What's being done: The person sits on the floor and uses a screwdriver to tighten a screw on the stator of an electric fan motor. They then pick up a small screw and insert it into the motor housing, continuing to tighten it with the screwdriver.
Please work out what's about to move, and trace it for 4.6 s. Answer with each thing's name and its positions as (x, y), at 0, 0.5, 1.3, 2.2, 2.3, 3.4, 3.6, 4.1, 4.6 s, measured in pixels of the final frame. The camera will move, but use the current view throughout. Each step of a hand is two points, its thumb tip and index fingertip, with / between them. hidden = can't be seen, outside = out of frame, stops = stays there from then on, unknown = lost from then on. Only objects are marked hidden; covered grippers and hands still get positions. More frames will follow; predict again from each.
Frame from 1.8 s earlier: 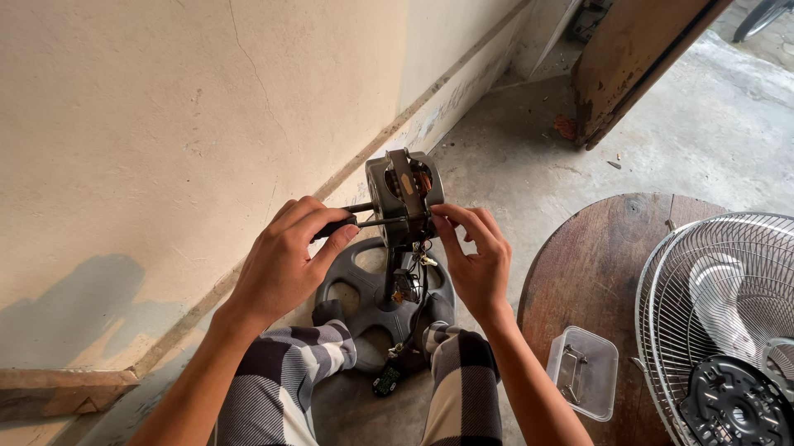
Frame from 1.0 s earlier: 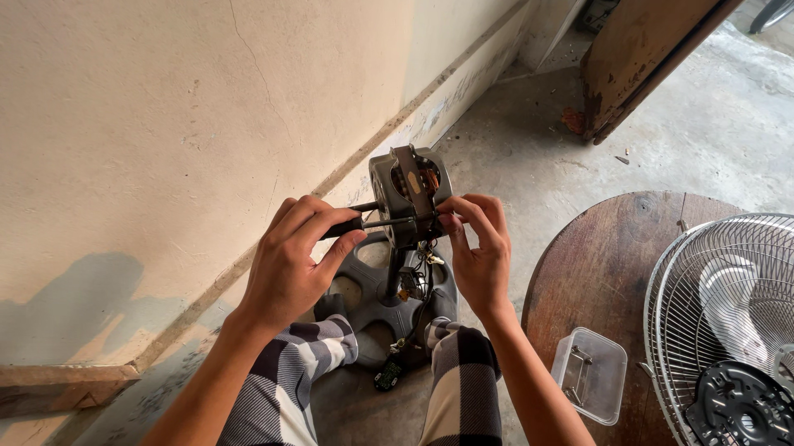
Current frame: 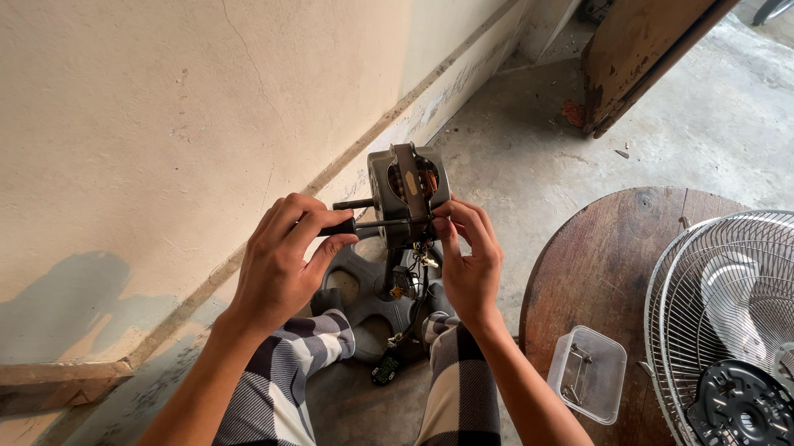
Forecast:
left hand: (356, 243)/(348, 218) (345, 239)/(335, 215) (344, 241)/(337, 222) (345, 235)/(337, 215) (346, 236)/(338, 215) (342, 236)/(342, 223) (344, 233)/(348, 220) (352, 227)/(351, 220) (355, 226)/(353, 222)
right hand: (440, 219)/(439, 206) (429, 229)/(432, 212) stops

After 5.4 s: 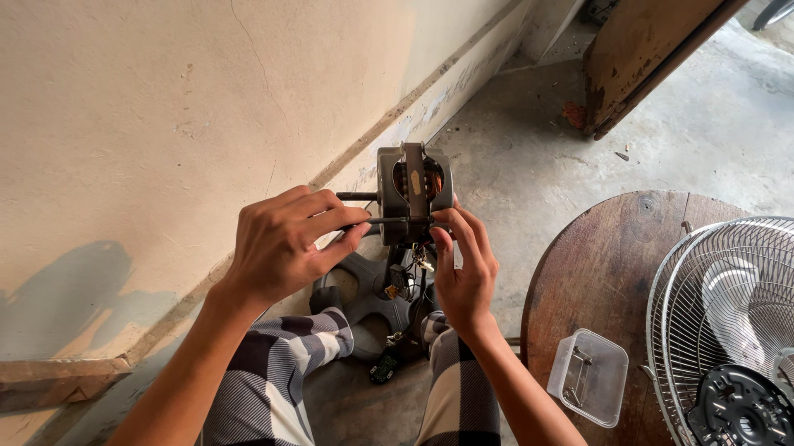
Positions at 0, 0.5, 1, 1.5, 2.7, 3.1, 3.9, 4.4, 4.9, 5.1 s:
black-handled screwdriver: (347, 224) (346, 224) (342, 226) (341, 225) (335, 219) (335, 216) (334, 215) (327, 214) (329, 215) (338, 217)
left hand: (364, 227)/(363, 224) (364, 232)/(355, 219) (357, 234)/(359, 226) (361, 231)/(360, 225) (349, 221)/(350, 218) (352, 222)/(349, 217) (353, 221)/(354, 216) (353, 230)/(361, 215) (355, 230)/(360, 211) (351, 232)/(346, 209)
right hand: (438, 230)/(442, 210) (437, 230)/(442, 211) (435, 232)/(441, 212) (436, 231)/(442, 212) (423, 237)/(431, 214) stops

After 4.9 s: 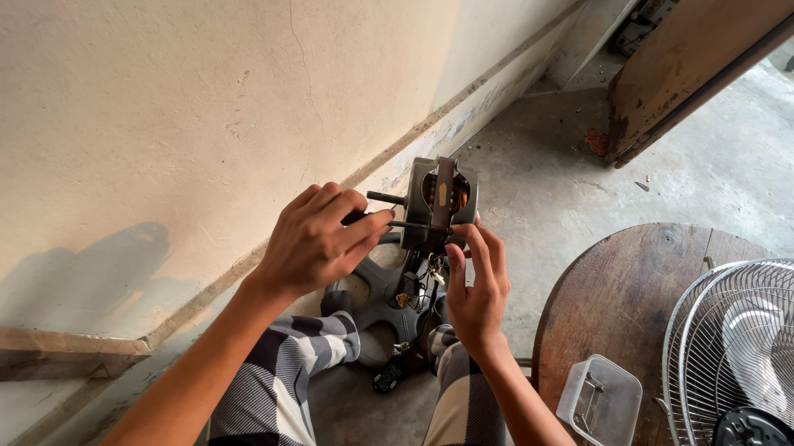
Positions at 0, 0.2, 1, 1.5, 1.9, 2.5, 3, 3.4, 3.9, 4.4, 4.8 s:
black-handled screwdriver: (359, 218) (367, 220) (361, 219) (361, 220) (367, 224) (360, 221) (366, 228) (366, 226) (361, 223) (365, 227) (369, 230)
left hand: (382, 234)/(389, 216) (378, 235)/(375, 213) (384, 231)/(379, 227) (385, 227)/(383, 225) (388, 232)/(385, 227) (386, 239)/(389, 222) (378, 244)/(375, 221) (365, 234)/(367, 237) (382, 235)/(372, 232) (384, 237)/(373, 228) (385, 241)/(377, 225)

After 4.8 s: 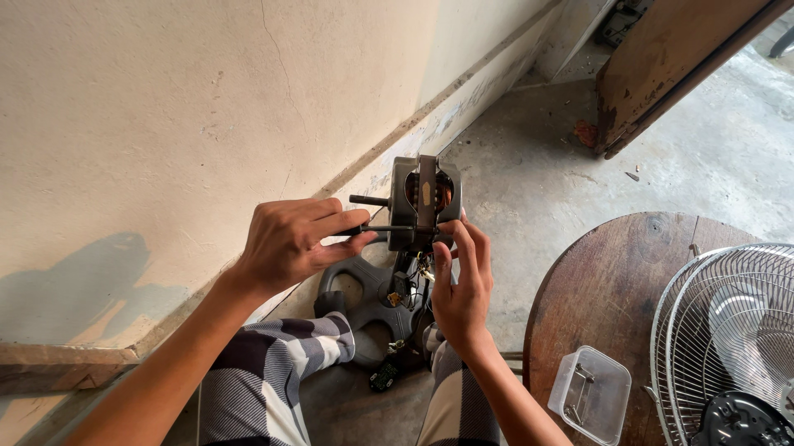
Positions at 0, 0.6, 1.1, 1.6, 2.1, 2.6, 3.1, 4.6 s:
left hand: (371, 240)/(363, 224) (371, 242)/(366, 220) (354, 243)/(360, 222) (363, 230)/(362, 226) (369, 230)/(361, 222) (370, 229)/(354, 226) (376, 240)/(362, 217) (367, 229)/(363, 226)

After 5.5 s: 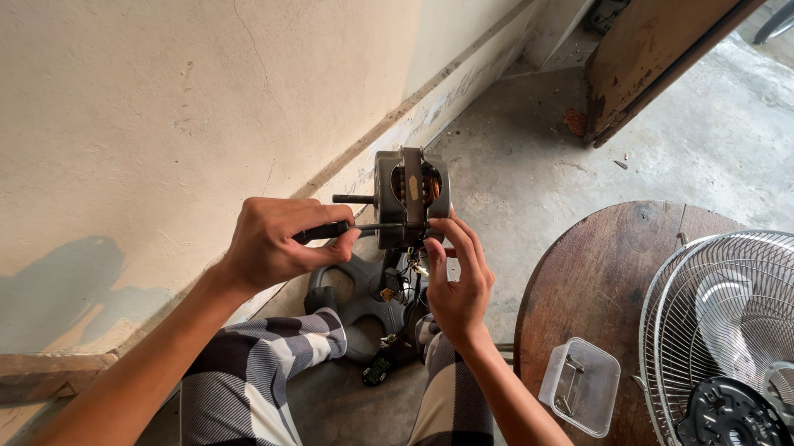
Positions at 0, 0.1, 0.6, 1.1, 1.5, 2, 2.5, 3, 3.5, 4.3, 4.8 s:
black-handled screwdriver: (339, 229) (340, 229) (335, 227) (332, 223) (336, 225) (341, 222) (344, 229) (346, 231) (337, 228) (333, 239) (330, 242)
left hand: (357, 236)/(348, 224) (357, 236)/(348, 225) (358, 243)/(353, 220) (345, 229)/(336, 227) (360, 218)/(354, 238) (361, 235)/(343, 243) (364, 244)/(354, 238) (365, 243)/(351, 226) (362, 241)/(344, 222) (326, 229)/(314, 226) (292, 240)/(299, 231)

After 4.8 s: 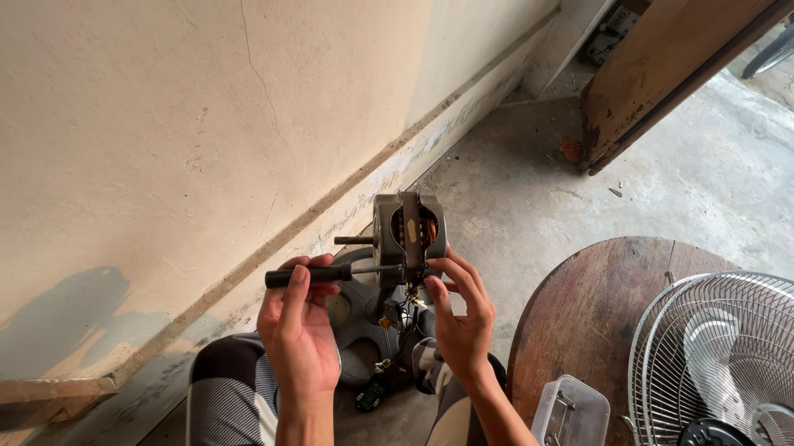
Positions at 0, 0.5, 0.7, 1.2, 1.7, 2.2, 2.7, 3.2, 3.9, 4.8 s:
black-handled screwdriver: (335, 273) (339, 274) (338, 275) (344, 279) (345, 278) (335, 282) (339, 283) (351, 284) (349, 280) (339, 274)
left hand: (299, 271)/(306, 261) (249, 255)/(290, 287) (266, 258)/(278, 268) (266, 253)/(281, 299) (262, 257)/(282, 296) (292, 256)/(309, 279) (365, 293)/(356, 282) (364, 292)/(361, 285) (368, 290)/(358, 271) (355, 288)/(339, 270)

